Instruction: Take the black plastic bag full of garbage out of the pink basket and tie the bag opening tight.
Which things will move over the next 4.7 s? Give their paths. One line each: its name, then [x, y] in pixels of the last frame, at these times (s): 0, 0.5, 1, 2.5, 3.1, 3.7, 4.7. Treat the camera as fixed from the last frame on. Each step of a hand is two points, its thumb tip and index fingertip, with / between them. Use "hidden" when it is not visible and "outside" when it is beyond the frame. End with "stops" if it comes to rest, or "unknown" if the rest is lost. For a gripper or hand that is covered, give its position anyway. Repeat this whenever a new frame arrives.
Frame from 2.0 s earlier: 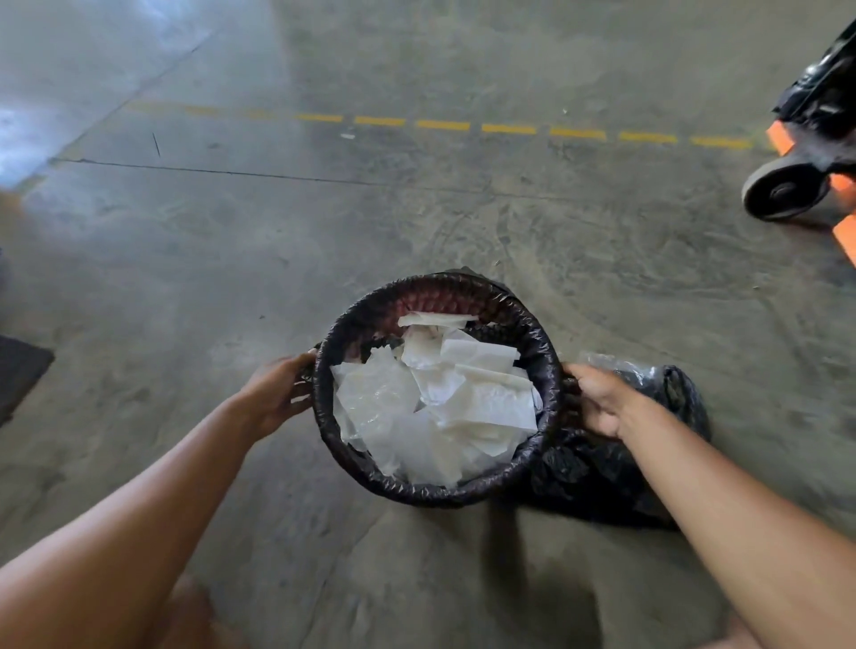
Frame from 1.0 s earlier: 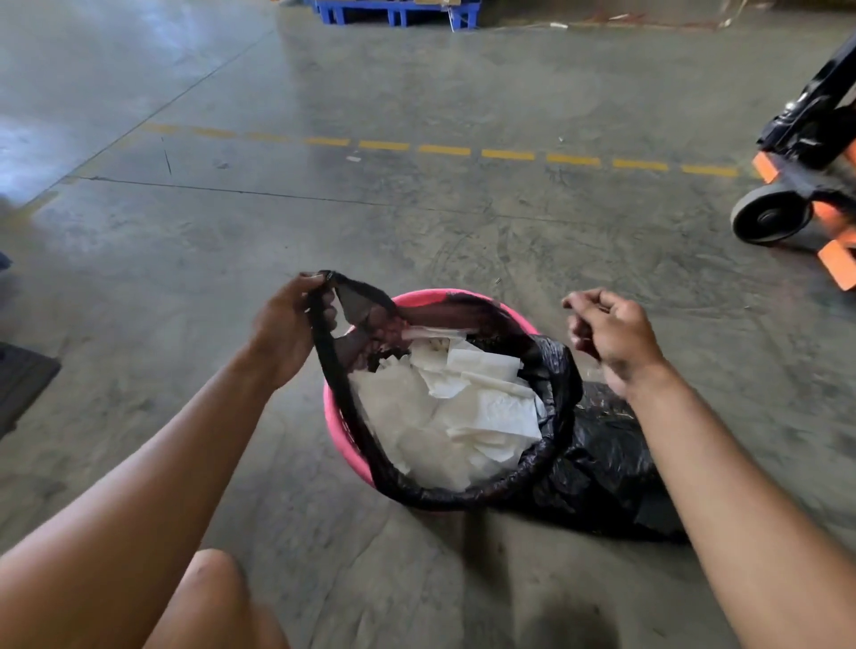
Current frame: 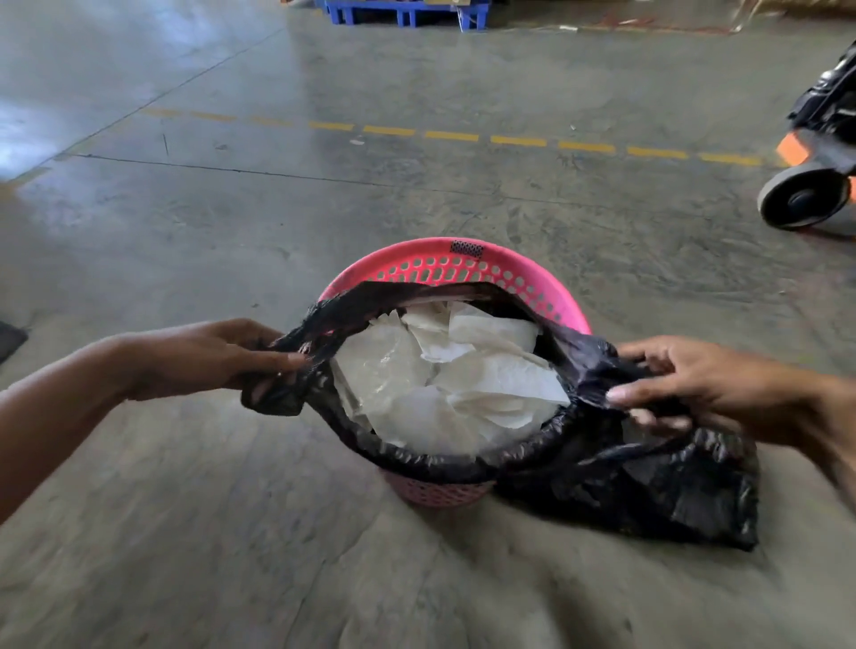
black garbage bag full of paper: [444, 383] [449, 366] [451, 388] [429, 394] [458, 390] [451, 384] [445, 386]
left hand: [306, 357]/[304, 384] [279, 207]/[277, 221] [464, 327]/[474, 273] [437, 252]/[459, 279] [434, 337]/[437, 342] [426, 300]/[436, 327] [391, 295]/[397, 319]
right hand: [607, 409]/[586, 397] [663, 267]/[662, 278] [445, 267]/[438, 293] [448, 339]/[454, 345] [469, 279]/[419, 269] [481, 269]/[481, 262] [510, 322]/[522, 323]

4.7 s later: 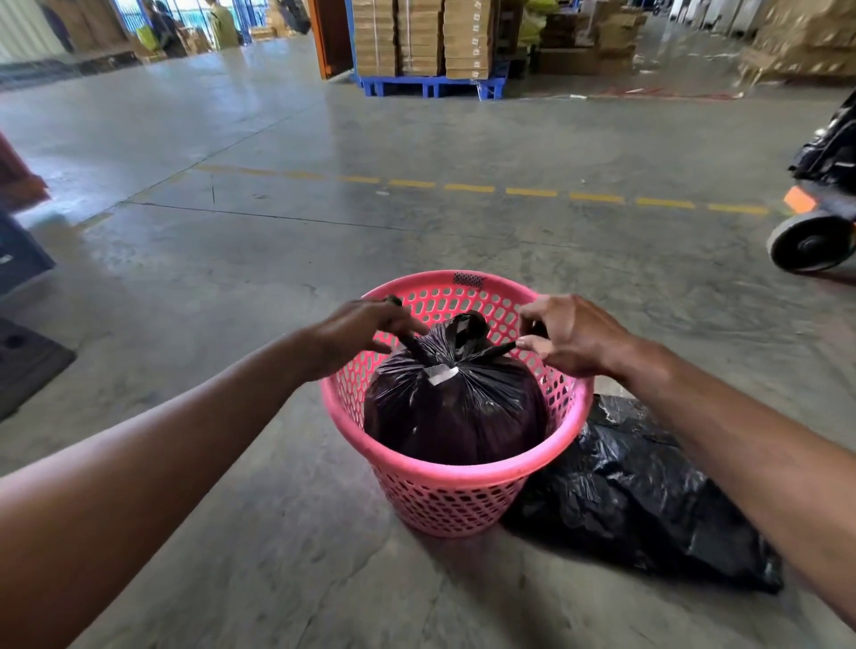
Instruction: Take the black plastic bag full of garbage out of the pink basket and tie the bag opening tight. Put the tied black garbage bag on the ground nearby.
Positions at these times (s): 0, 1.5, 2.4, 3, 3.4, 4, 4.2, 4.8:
black garbage bag full of paper: [455, 399] [443, 408] [447, 418] [452, 407] [448, 406] [463, 406] [464, 387] hidden
pink plastic basket: [456, 408] [456, 408] [456, 408] [456, 408] [456, 408] [450, 414] [453, 420] [475, 395]
left hand: [407, 313]/[412, 333] [462, 309]/[475, 323] [446, 340]/[458, 335] [427, 333]/[434, 335] [410, 346]/[409, 348] [444, 364]/[447, 356] [440, 306]/[432, 301] outside
right hand: [516, 341]/[528, 342] [474, 388]/[466, 383] [446, 357]/[453, 382] [464, 336]/[475, 375] [471, 351]/[489, 387] [558, 370]/[573, 353] [563, 366]/[578, 356] [390, 152]/outside

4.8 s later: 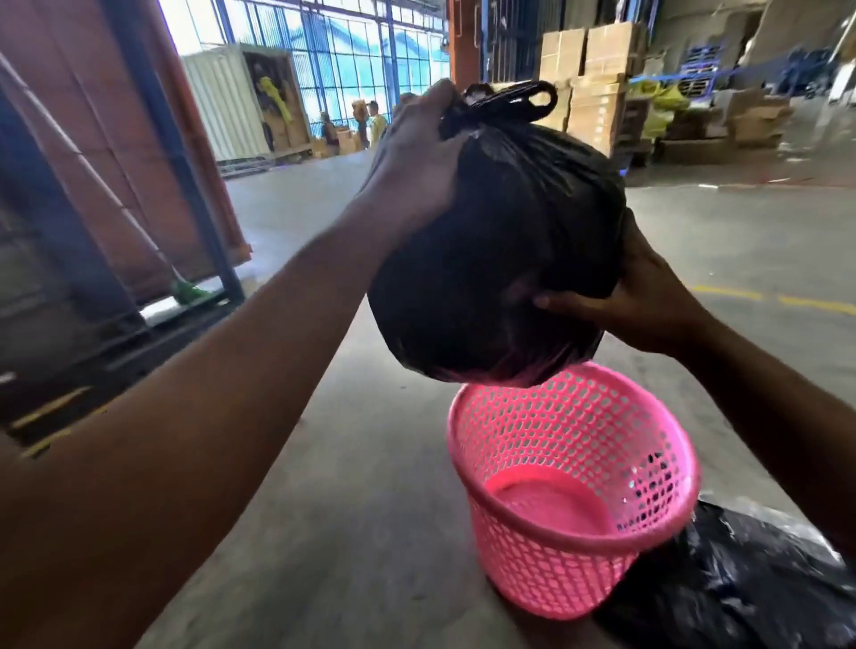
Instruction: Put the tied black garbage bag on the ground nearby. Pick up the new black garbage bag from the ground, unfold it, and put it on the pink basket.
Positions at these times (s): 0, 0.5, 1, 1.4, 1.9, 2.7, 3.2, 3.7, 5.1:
black garbage bag full of paper: [495, 248] [281, 382] [233, 455] [138, 398] [110, 414] [260, 462] stops
pink plastic basket: [568, 484] [568, 484] [568, 484] [568, 484] [568, 484] [568, 484] [529, 456] [568, 470] [566, 500]
empty black garbage bag: [736, 586] [736, 586] [736, 586] [736, 586] [736, 586] [736, 586] [736, 586] [739, 603] [749, 282]
left hand: [474, 139]/[471, 136] [270, 300]/[265, 297] [232, 406]/[233, 400] [136, 373]/[141, 369] [116, 425]/[84, 412] [337, 332]/[343, 319] [644, 524]/[628, 468] [667, 536]/[649, 511] [606, 426]/[617, 440]
right hand: [545, 296]/[584, 195] [351, 388]/[361, 334] [300, 464]/[310, 412] [175, 409]/[216, 363] [128, 435]/[132, 392] [345, 322]/[350, 328] [682, 401]/[678, 410] outside [799, 204]/[762, 207]

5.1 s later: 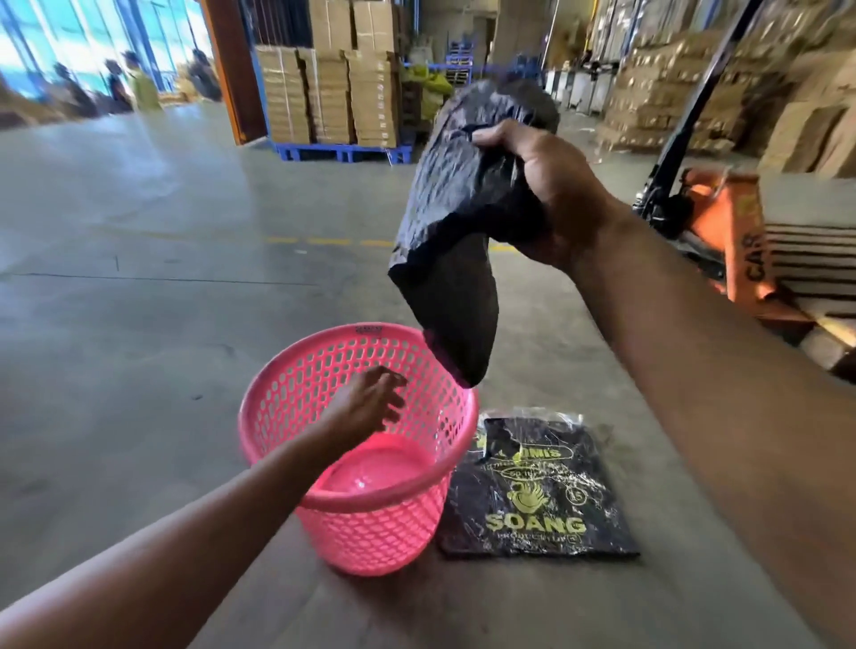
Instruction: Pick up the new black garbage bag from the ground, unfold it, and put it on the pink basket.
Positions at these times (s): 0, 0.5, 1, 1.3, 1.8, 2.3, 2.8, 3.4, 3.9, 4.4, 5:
empty black garbage bag: [465, 221] [412, 314] [352, 405] [363, 433] [353, 390] [361, 371] [368, 427] [376, 453] [365, 459] [377, 443] [367, 440]
left hand: [391, 376]/[405, 386] [339, 365]/[356, 375] [305, 397]/[297, 402] [337, 413]/[325, 409] [289, 372]/[296, 359] [245, 362]/[259, 342] [213, 458]/[227, 439] [239, 516]/[216, 467] [194, 492]/[217, 500] [207, 505]/[168, 414] [229, 429]/[234, 405]
right hand: [472, 142]/[452, 148] [480, 321]/[482, 308] [388, 401]/[391, 395] [389, 424]/[399, 407] [399, 367]/[405, 361] [477, 358]/[462, 342] [501, 451]/[494, 428] [583, 371]/[566, 389] [502, 480]/[493, 480] [537, 453]/[547, 397] [492, 389]/[482, 389]

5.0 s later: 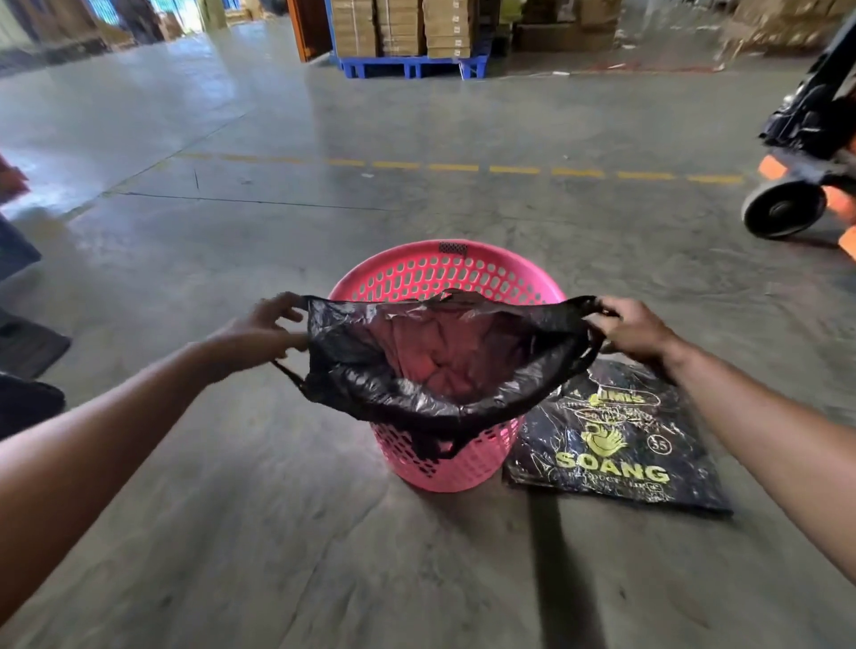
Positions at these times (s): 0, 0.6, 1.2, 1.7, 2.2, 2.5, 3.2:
pink plastic basket: [445, 368] [445, 368] [450, 366] [450, 402] [436, 380] stops
empty black garbage bag: [445, 364] [445, 361] [448, 376] [450, 403] [433, 348] [432, 346] [439, 343]
left hand: [312, 339]/[316, 315] [376, 313]/[374, 293] [370, 256]/[359, 262] [360, 276]/[363, 284] [330, 330]/[340, 327] [282, 277]/[313, 291] [336, 305]/[361, 311]
right hand: [587, 322]/[575, 321] [513, 290]/[517, 302] [530, 261]/[550, 271] [530, 265]/[534, 274] [533, 308]/[532, 303] [565, 278]/[549, 283] [542, 327]/[521, 338]

